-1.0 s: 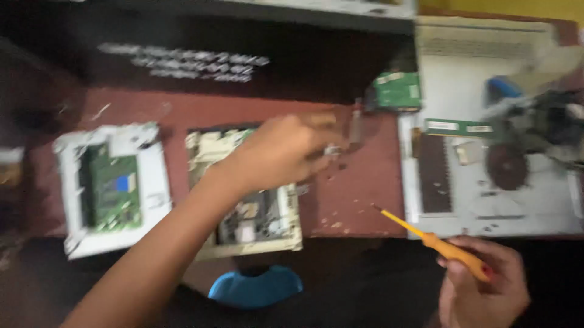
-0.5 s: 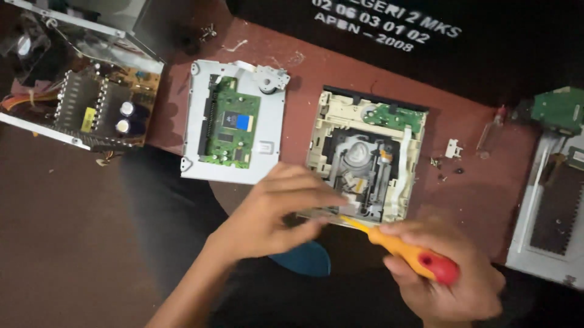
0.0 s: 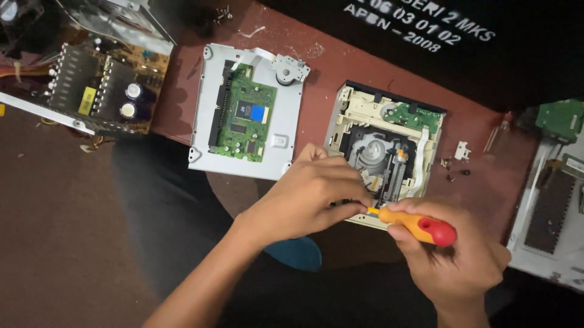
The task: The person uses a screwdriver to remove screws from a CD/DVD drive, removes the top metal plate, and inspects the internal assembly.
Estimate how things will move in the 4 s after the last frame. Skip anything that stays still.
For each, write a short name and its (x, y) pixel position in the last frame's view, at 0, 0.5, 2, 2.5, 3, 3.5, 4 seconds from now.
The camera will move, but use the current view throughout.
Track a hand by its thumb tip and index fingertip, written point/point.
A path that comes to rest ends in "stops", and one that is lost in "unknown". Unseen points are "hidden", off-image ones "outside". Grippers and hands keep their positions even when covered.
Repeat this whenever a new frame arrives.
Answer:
yellow screwdriver with red cap: (409, 223) (398, 214) (375, 206) (389, 208) (395, 213) (498, 231) outside
tiny dark screw: hidden hidden hidden hidden hidden (416, 211) (547, 183)
left hand: (368, 211)/(370, 207) (363, 205)/(374, 202) (369, 205)/(359, 199) (343, 195)/(340, 199) (343, 193)/(337, 200) (409, 217)/(419, 215) (545, 192)/(546, 191)
right hand: (392, 223)/(411, 207) (366, 208)/(410, 208) (396, 225)/(376, 193) (384, 241)/(384, 205) (414, 231)/(394, 225) (511, 257)/(500, 225) outside

